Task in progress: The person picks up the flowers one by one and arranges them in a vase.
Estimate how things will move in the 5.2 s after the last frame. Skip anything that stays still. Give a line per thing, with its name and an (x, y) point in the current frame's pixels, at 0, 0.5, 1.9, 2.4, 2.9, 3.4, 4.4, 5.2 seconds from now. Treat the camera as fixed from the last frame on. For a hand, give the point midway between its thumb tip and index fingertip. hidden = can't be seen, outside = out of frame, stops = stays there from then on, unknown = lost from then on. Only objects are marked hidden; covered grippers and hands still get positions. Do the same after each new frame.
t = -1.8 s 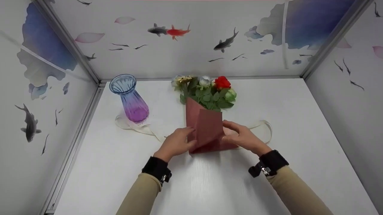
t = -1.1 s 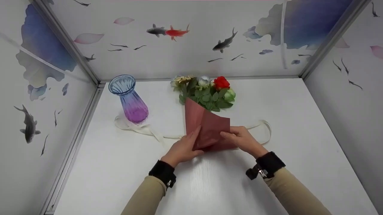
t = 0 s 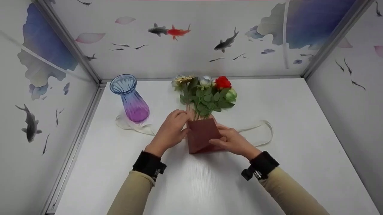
pink and maroon wrapping paper: (204, 132) (202, 131) (199, 131) (200, 130) (205, 129) (217, 127) (223, 132) (223, 138)
left hand: (192, 126) (183, 128) (172, 127) (169, 129) (175, 132) (188, 138) (199, 148) (200, 147)
right hand: (211, 138) (219, 137) (223, 138) (229, 132) (234, 123) (245, 120) (255, 143) (263, 153)

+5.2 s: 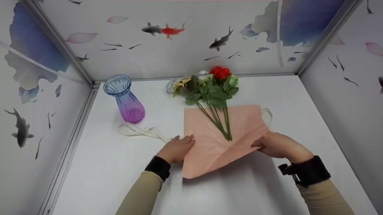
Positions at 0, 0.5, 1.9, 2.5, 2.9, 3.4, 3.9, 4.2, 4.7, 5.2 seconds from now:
pink and maroon wrapping paper: (220, 137) (215, 137) (211, 142) stops
left hand: (197, 147) (188, 143) (182, 141) (184, 140) (188, 141) (188, 141) (188, 141) (184, 138) (144, 113) (125, 102)
right hand: (260, 151) (248, 152) (236, 155) (236, 151) (232, 145) (232, 145) unknown

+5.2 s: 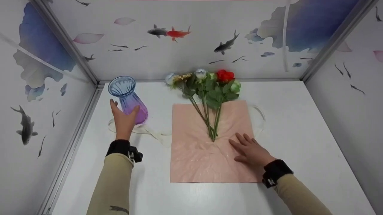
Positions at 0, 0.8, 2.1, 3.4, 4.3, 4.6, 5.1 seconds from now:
blue and purple glass vase: (130, 102) (130, 103) (144, 109) (158, 115) stops
left hand: (128, 103) (128, 96) (146, 103) (160, 110) stops

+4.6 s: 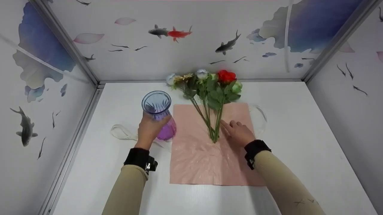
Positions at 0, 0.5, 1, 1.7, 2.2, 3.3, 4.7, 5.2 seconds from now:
large red rose: (223, 96) (224, 96) (226, 98) (229, 98) (239, 91) (257, 88) (265, 95) (256, 89)
right hand: (227, 128) (227, 130) (233, 132) (244, 128) (243, 123) (240, 115) (242, 102) (231, 97)

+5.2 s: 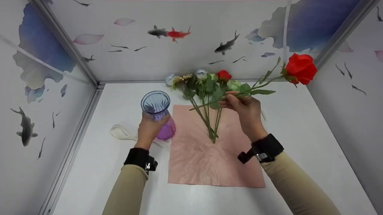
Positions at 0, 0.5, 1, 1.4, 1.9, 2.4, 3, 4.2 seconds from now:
large red rose: (255, 88) (236, 80) (222, 75) (204, 73) (195, 73) (187, 80) (187, 80) (170, 70)
right hand: (230, 97) (215, 89) (201, 88) (188, 90) (179, 92) (175, 99) (176, 97) (171, 93)

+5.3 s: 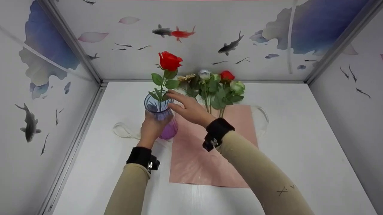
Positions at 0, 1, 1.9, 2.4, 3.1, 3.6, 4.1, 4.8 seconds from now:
right hand: (171, 101) (221, 102) (229, 116) (228, 121) (225, 123) (224, 124) (227, 125) (231, 126)

